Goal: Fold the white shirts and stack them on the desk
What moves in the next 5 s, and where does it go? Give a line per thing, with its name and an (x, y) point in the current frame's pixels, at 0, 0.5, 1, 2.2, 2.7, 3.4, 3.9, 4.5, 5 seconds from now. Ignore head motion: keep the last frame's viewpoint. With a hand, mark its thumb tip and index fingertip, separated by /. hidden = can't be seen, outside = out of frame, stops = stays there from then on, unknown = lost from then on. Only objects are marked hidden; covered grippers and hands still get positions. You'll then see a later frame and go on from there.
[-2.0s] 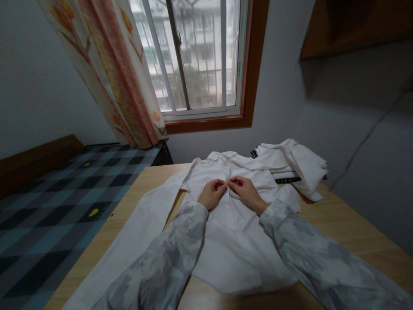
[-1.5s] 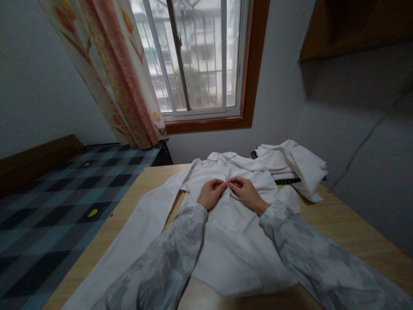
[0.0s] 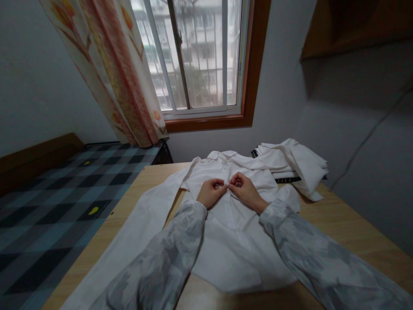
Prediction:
white long-sleeved button-up shirt: (232, 209) (233, 210) (232, 209) (225, 195) (224, 198) stops
left hand: (228, 187)/(225, 185) (227, 188)/(225, 187) (229, 185)/(225, 188) (220, 180)/(216, 176) (222, 195)/(221, 194) (224, 192)/(224, 192) stops
right hand: (228, 186)/(233, 184) (228, 185)/(231, 183) (228, 184)/(232, 183) (235, 187)/(235, 189) (228, 190)/(226, 191) (228, 188)/(225, 184) (228, 191)/(226, 189) (227, 193)/(222, 189) (227, 190)/(222, 189)

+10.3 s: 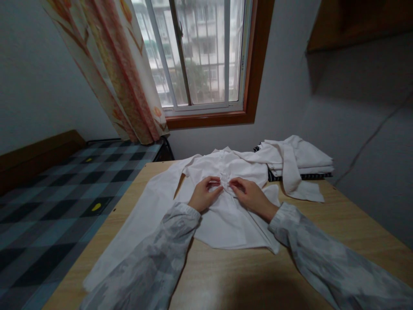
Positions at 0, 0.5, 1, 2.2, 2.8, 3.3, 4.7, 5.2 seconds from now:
left hand: (224, 188)/(221, 182) (227, 203)/(224, 199) (231, 207)/(228, 208) (233, 205)/(231, 204) (233, 202)/(225, 197) (233, 203)/(226, 199) (232, 204)/(226, 203) (232, 204)/(218, 198)
right hand: (232, 187)/(228, 185) (246, 199)/(244, 200) (239, 198)/(237, 199) (233, 203)/(231, 203) (233, 201)/(232, 201) (237, 196)/(232, 200) (230, 205)/(231, 204) (233, 203)/(233, 205)

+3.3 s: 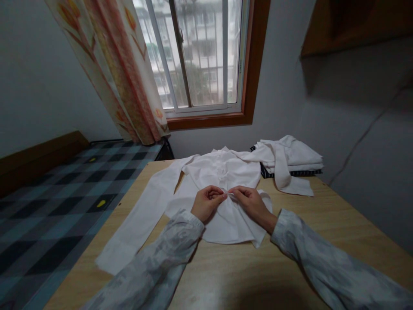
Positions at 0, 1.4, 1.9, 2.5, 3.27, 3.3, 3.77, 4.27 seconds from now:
white long-sleeved button-up shirt: (225, 188) (224, 188) (225, 189) (228, 191) (221, 191) (221, 191) (218, 196) (211, 191)
left hand: (229, 196)/(222, 194) (228, 198)/(223, 197) (228, 198)/(216, 192) (224, 200)/(219, 197) (212, 219)/(215, 209) (211, 218)/(213, 209) (224, 183)/(221, 186) (219, 203)/(225, 195)
right hand: (232, 191)/(228, 194) (226, 199)/(228, 198) (229, 197)/(229, 199) (258, 187)/(256, 187) (294, 171)/(294, 168) (292, 172)/(291, 170) (240, 208)/(235, 205) (250, 184)/(240, 179)

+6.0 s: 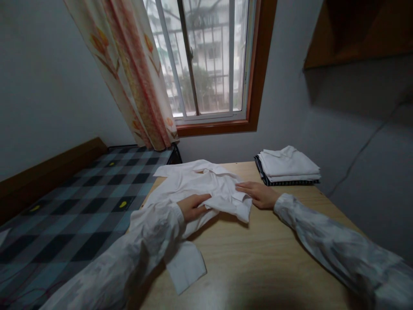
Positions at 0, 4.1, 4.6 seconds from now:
white long-sleeved button-up shirt: (200, 191) (231, 195) (234, 198)
right hand: (250, 199)/(236, 190) (314, 190)/(313, 189) (331, 176)/(340, 175)

